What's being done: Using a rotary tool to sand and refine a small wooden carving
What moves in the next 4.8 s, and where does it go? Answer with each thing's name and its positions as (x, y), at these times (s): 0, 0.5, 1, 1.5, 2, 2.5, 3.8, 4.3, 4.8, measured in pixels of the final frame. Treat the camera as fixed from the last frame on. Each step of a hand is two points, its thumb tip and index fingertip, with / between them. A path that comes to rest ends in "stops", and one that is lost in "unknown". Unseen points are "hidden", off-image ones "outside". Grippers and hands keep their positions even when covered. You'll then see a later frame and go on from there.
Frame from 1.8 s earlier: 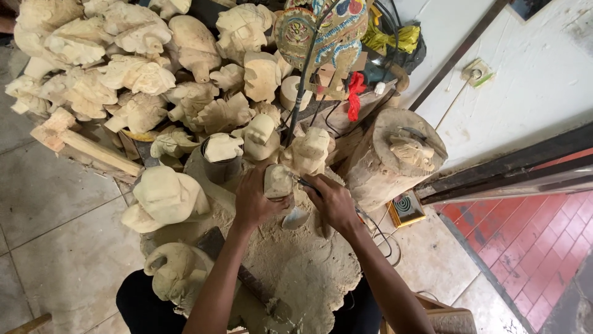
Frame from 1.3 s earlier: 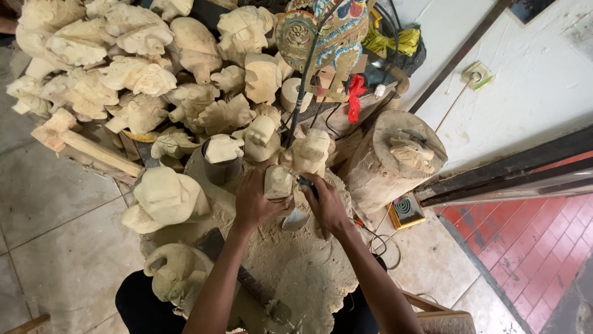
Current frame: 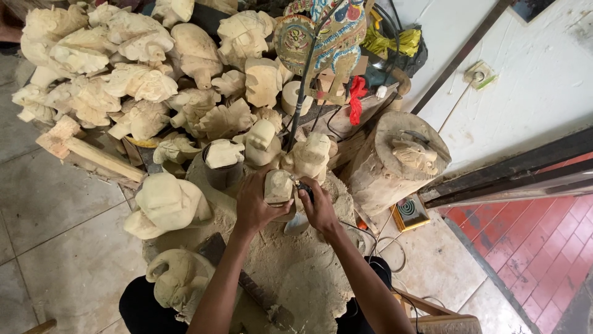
small pale wooden carving: (279, 186) (278, 186) (278, 187) (277, 184) (273, 177) stops
left hand: (292, 202)/(273, 164) (291, 202)/(274, 166) (292, 201)/(274, 165) (283, 204)/(278, 161) (273, 199)/(266, 164) (291, 185)/(267, 158) stops

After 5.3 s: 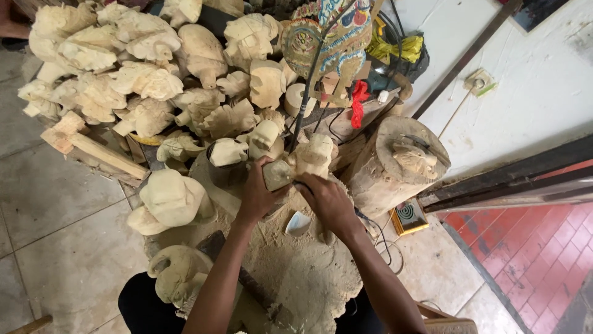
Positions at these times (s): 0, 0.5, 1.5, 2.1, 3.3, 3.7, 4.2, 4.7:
right hand: (296, 189)/(294, 184) (301, 184)/(299, 181) (299, 181)/(299, 179) (295, 177)/(296, 177) (299, 185)/(299, 184) stops

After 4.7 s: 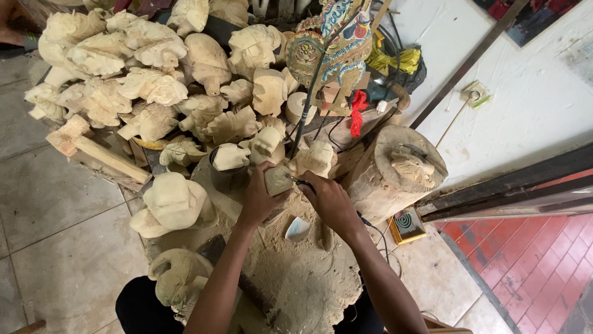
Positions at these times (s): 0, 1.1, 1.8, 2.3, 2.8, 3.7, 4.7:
right hand: (298, 188)/(298, 185) (291, 198)/(291, 197) (302, 187)/(300, 182) (296, 192)/(295, 187) (298, 184)/(298, 180) (299, 192)/(299, 185) (299, 184)/(297, 175)

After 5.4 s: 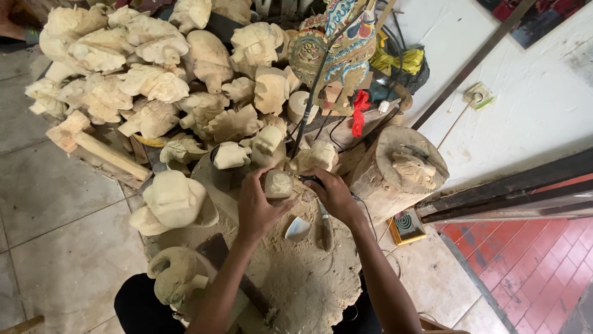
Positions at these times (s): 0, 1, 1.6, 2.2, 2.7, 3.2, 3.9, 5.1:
black corded rotary tool: (330, 187) (323, 190) (323, 191) stops
left hand: (295, 201)/(266, 169) (283, 206)/(285, 169) (293, 203)/(280, 174) (290, 197)/(280, 172) stops
right hand: (304, 179)/(299, 174) (302, 183)/(298, 178) (299, 184)/(297, 181) (298, 187)/(298, 184) (297, 188)/(298, 185) (297, 192)/(296, 189) (300, 185)/(301, 183) (299, 185)/(300, 183)

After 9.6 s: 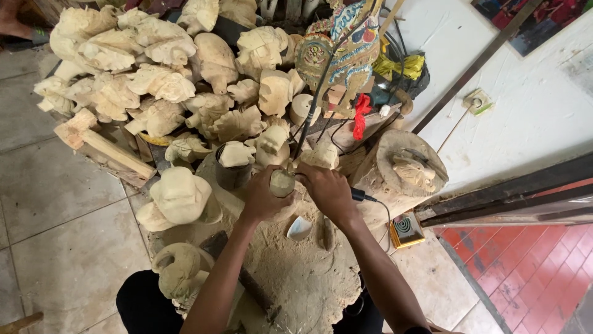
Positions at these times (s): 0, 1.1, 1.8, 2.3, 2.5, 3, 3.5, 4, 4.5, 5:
black corded rotary tool: (328, 185) (329, 193) (328, 195) (330, 191) (331, 192) (330, 194) (330, 195) (328, 197) (328, 198) (327, 202)

